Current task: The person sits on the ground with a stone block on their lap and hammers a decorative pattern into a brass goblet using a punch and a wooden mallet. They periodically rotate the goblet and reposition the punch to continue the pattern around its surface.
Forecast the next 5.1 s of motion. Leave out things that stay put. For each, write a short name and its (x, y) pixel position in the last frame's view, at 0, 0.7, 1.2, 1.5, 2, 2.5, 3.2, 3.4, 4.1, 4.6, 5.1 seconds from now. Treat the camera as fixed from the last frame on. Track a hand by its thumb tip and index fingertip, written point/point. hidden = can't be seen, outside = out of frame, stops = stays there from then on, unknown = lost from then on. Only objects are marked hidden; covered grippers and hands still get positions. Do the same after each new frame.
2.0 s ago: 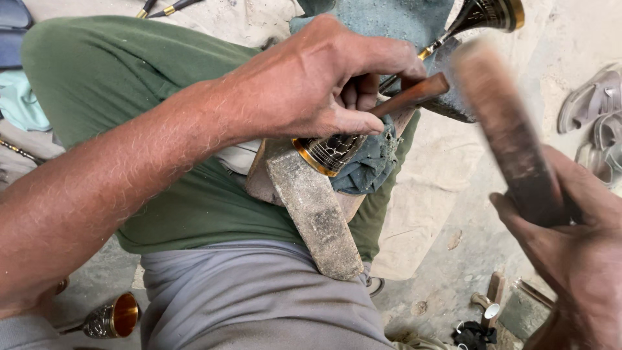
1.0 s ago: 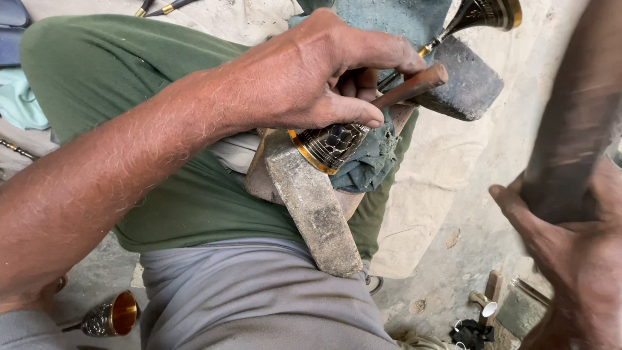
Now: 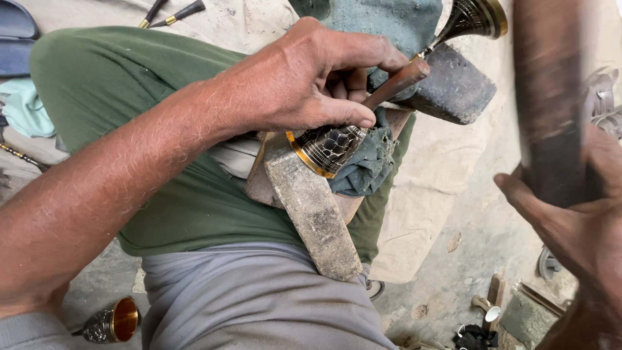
black and gold engraved brass goblet: (335, 144) (335, 144) (335, 144) (335, 144) (335, 144) (335, 144) (335, 144) (335, 144) (335, 144) (354, 140) (352, 144)
reddish-brown punch: (391, 87) (386, 86) (383, 84) (383, 83) (382, 82) (376, 82) (293, 69) (299, 86) (330, 122) (313, 115) (299, 116)
flat dark wooden mallet: (552, 102) (532, 100) (594, 106) (601, 114) (601, 146) (531, 93) (410, 198) (383, 223) stops
left hand: (368, 123)/(406, 68) (365, 121)/(400, 68) (364, 121)/(396, 68) (365, 118)/(397, 64) (363, 121)/(396, 63) (356, 117)/(386, 65) (308, 99)/(300, 46) (317, 113)/(307, 72) (350, 147)/(337, 112) (309, 136)/(327, 94) (296, 138)/(305, 97)
right hand: (498, 177)/(517, 155) (506, 177)/(529, 143) (510, 176)/(544, 155) (516, 176)/(549, 151) (524, 169)/(552, 170) (518, 178)/(546, 144) (396, 216)/(411, 194) (394, 230)/(400, 219) (355, 194)/(367, 176) (339, 162)/(382, 113) (327, 167)/(374, 104)

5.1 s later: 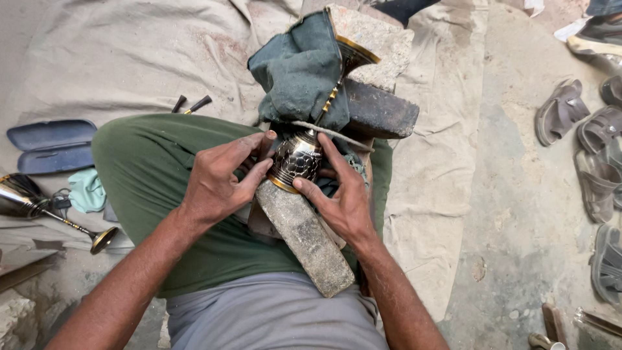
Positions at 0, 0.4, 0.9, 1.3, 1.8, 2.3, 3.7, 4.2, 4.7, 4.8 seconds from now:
black and gold engraved brass goblet: (300, 156) (308, 161) (303, 151) (299, 150) (305, 182) stops
reddish-brown punch: (265, 147) (286, 132) (282, 151) (284, 140) (238, 120) (278, 122) (312, 134) (320, 137) stops
flat dark wooden mallet: (364, 272) (364, 272) (364, 272) (364, 272) (364, 272) (364, 272) (478, 137) (468, 120) (456, 109) (437, 114)
ragged teal cloth: (303, 86) (303, 86) (304, 83) (320, 100) stops
left hand: (267, 163)/(266, 133) (295, 146)/(286, 134) (314, 166)/(297, 133) (315, 160)/(294, 125) (242, 133)/(245, 114) (282, 148)/(283, 126) (315, 154)/(320, 112) (319, 159)/(320, 120) stops
right hand: (295, 182)/(324, 133) (357, 148)/(366, 126) (337, 104)/(351, 81) (398, 80)/(402, 67) (520, 116)/outside (373, 221)/(377, 204) (418, 189)/(434, 171) (433, 162)/(443, 143) (433, 161)/(440, 140) (437, 169)/(436, 142)

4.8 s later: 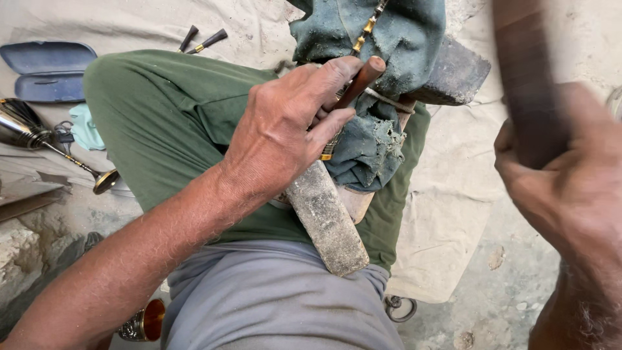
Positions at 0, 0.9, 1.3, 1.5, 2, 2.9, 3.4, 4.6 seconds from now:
flat dark wooden mallet: (530, 73) (534, 80) (507, 86) (482, 94) (570, 74) (457, 105) (480, 87) (585, 104)
left hand: (350, 117)/(356, 63) (348, 122)/(357, 71) (348, 122)/(357, 70) (347, 126)/(355, 73) (346, 125)/(356, 72) (345, 129)/(355, 73) (347, 124)/(358, 71) (344, 119)/(346, 77)
right hand: (502, 151)/(509, 114) (522, 148)/(521, 114) (514, 139)/(524, 123) (507, 140)/(523, 115) (504, 142)/(522, 115) (496, 148)/(502, 121) (492, 143)/(509, 123) (512, 144)/(551, 111)

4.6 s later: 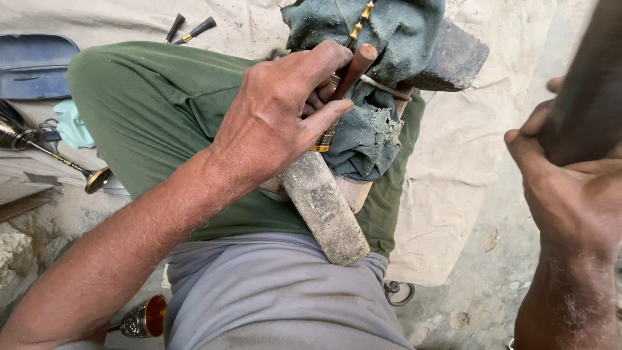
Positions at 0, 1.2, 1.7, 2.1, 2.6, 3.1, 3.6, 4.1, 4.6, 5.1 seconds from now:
reddish-brown punch: (351, 76) (348, 54) (361, 74) (362, 73) (360, 70) (361, 70) (363, 72) (359, 71) (357, 71) (358, 75)
flat dark wooden mallet: (590, 87) (599, 144) (510, 75) (480, 91) (566, 74) (594, 74) (598, 79) (507, 75) (550, 71) (468, 101)
left hand: (344, 109)/(346, 65) (345, 92)/(350, 34) (354, 104)/(374, 45) (353, 104)/(380, 39) (350, 104)/(378, 43) (350, 104)/(379, 42) (349, 106)/(374, 50) (345, 105)/(372, 45) stops
right hand: (513, 129)/(553, 94) (511, 127)/(595, 43) (487, 172)/(504, 97) (480, 156)/(526, 83) (483, 156)/(534, 91) (506, 129)/(542, 108) (492, 135)/(540, 91) (492, 145)/(525, 99) (498, 135)/(524, 108) (480, 157)/(522, 104)

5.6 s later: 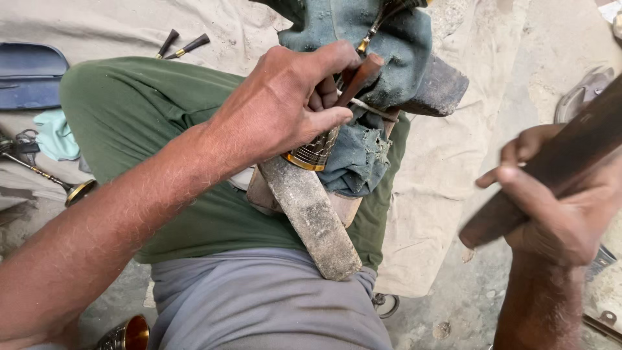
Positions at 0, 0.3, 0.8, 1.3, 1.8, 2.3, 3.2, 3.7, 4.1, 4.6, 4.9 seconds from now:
reddish-brown punch: (355, 83) (365, 98) (365, 97) (362, 93) (360, 86) (362, 92) (362, 90) (360, 89) (357, 88) (360, 90) (357, 96)
flat dark wooden mallet: (564, 160) (542, 95) (456, 110) (554, 99) (510, 95) (540, 87) (557, 97) (498, 84) (553, 97) (532, 87) (486, 99)
left hand: (351, 118)/(365, 65) (353, 127)/(380, 77) (352, 124)/(375, 76) (351, 122)/(374, 71) (349, 119)/(371, 68) (349, 120)/(373, 69) (349, 118)/(369, 70) (344, 118)/(369, 65) (345, 117)/(364, 63) (344, 119)/(368, 67) (345, 118)/(369, 71)
right hand: (508, 166)/(547, 123) (475, 160)/(492, 132) (475, 162)/(482, 129) (492, 149)/(514, 109) (487, 157)/(501, 127) (480, 146)/(499, 114) (489, 130)/(518, 87) (487, 156)/(493, 116) (484, 144)/(510, 111) (477, 150)/(485, 124) (479, 162)/(495, 137)

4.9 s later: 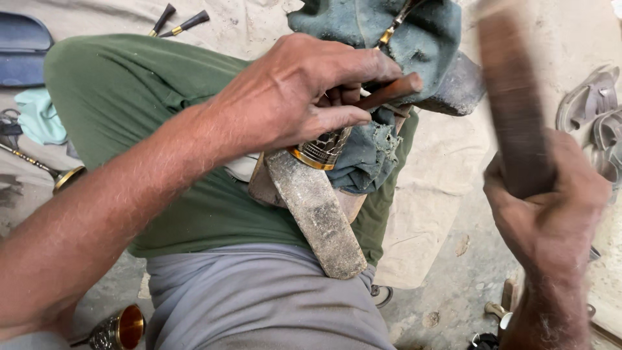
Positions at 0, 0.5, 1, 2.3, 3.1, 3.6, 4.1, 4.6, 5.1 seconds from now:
reddish-brown punch: (383, 95) (382, 80) (382, 84) (386, 90) (387, 91) (359, 85) (373, 89) (386, 99) (387, 101)
flat dark wooden mallet: (514, 102) (558, 82) (512, 89) (478, 110) (525, 108) (556, 108) (571, 174) (508, 122) (586, 161)
left hand: (366, 118)/(400, 68) (369, 110)/(389, 57) (369, 116)/(389, 69) (370, 118)/(398, 65) (377, 114)/(395, 63) (356, 118)/(354, 76) (363, 123)/(381, 75) (372, 131)/(403, 78) (374, 130)/(406, 77)
right hand: (500, 167)/(520, 144) (502, 158)/(523, 129) (496, 154)/(518, 114) (479, 170)/(517, 102) (495, 162)/(535, 111) (490, 161)/(511, 154) (535, 147)/(553, 140) (489, 200)/(526, 127) (478, 201)/(527, 115)

